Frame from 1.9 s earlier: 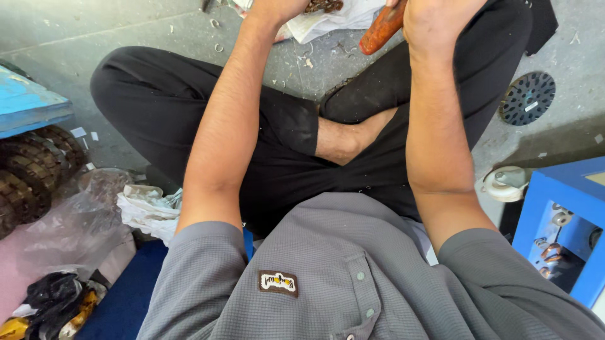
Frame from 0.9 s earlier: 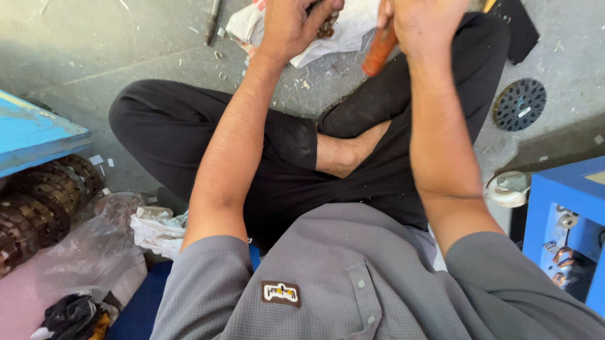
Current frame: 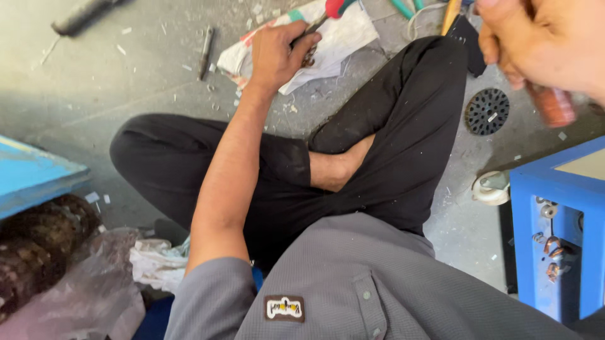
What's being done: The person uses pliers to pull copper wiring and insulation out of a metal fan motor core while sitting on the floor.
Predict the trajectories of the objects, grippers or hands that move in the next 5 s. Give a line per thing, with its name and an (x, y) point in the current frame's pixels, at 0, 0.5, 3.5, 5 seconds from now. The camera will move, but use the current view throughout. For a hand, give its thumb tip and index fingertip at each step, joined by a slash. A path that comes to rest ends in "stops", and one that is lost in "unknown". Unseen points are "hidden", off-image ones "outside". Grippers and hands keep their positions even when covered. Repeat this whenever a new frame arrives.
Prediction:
round slotted metal motor core: (307, 53) (293, 48) (297, 50) (300, 56)
hammer with reddish-brown wooden handle: (546, 94) (557, 51) (359, 65) (540, 71)
chisel with green and red handle: (331, 9) (318, 4) hidden (333, 9)
left hand: (322, 35)/(307, 44) (309, 35)/(299, 42) (301, 45)/(296, 43) (313, 46)/(298, 48)
right hand: (484, 38)/(496, 51) (491, 33)/(506, 43) (355, 16)/(372, 25) (491, 8)/(497, 30)

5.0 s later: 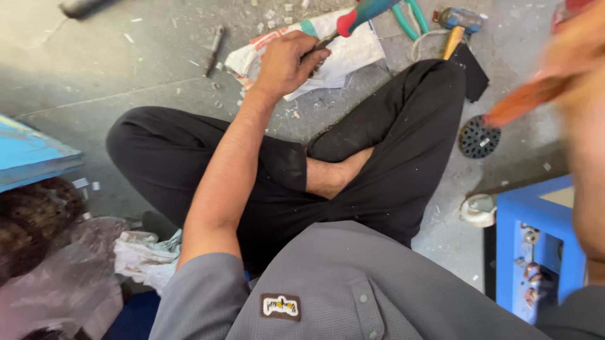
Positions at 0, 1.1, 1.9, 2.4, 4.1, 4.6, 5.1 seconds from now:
round slotted metal motor core: (313, 64) hidden (299, 61) (298, 63) hidden (309, 64) (313, 64)
hammer with reddish-brown wooden handle: (539, 93) (459, 88) (400, 65) (468, 72) (364, 78) (393, 32) (517, 90)
chisel with green and red handle: (348, 24) (337, 37) (319, 73) (373, 65) (333, 37) (337, 29) (341, 26)
left hand: (326, 56)/(312, 57) (317, 63)/(313, 57) (296, 50)/(292, 50) (302, 49)/(293, 43) unknown
right hand: (498, 33)/(502, 54) (494, 16)/(475, 53) (332, 90)/(371, 67) (418, 67)/(482, 37) (365, 15)/(372, 38) (361, 12)/(380, 21) (454, 29)/(462, 47)

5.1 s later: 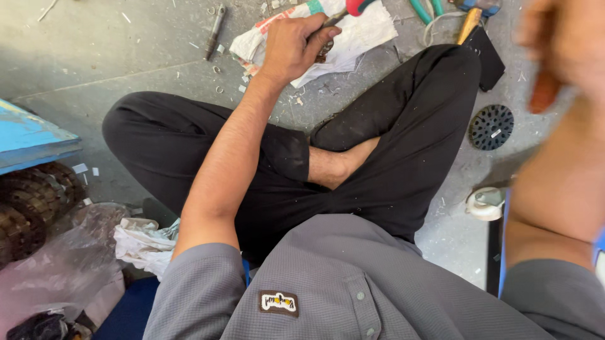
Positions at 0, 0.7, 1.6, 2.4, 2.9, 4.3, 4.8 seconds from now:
round slotted metal motor core: (322, 48) (323, 46) (311, 48) (291, 34) (290, 32) (289, 43) (291, 40)
hammer with reddish-brown wooden handle: (545, 80) (585, 102) (587, 61) outside (373, 0) stops
chisel with green and red handle: (354, 7) (346, 3) (326, 7) outside hidden hidden hidden
left hand: (338, 30)/(322, 36) (334, 31)/(315, 38) (322, 40)/(318, 35) outside outside/(269, 3) (256, 4)/(264, 6) unknown
right hand: (480, 11)/(487, 32) (499, 38)/(518, 47) (489, 9)/(518, 2) (361, 6)/outside (283, 60)/(303, 15) (292, 60)/(287, 39) (297, 59)/(287, 40)

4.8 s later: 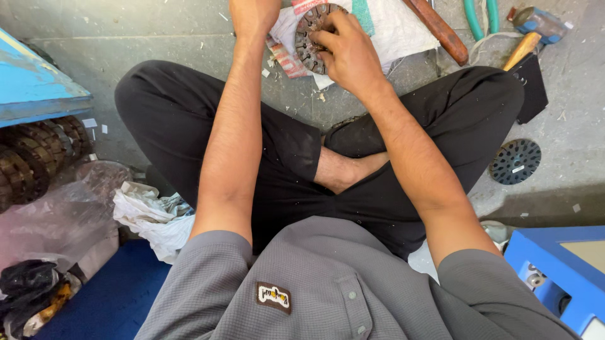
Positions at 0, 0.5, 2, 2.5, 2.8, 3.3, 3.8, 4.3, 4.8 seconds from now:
round slotted metal motor core: (317, 38) (326, 36) (331, 27) (326, 18) (322, 25) (256, 0) outside (261, 1) outside
teal-handled pliers: (480, 16) (480, 16) (480, 16) (480, 16) (480, 16) (480, 16) (480, 16) (460, 6) (452, 1)
right hand: (320, 56)/(313, 36) (331, 34)/(332, 17) (362, 59)/(366, 52) unknown

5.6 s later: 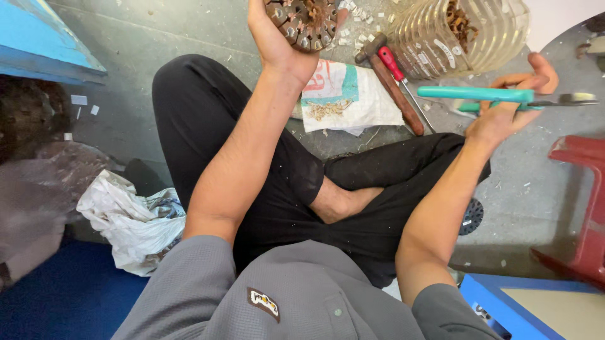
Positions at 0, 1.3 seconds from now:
teal-handled pliers: (506, 98) (486, 73)
right hand: (536, 74)/(532, 57) (468, 89)/(451, 83)

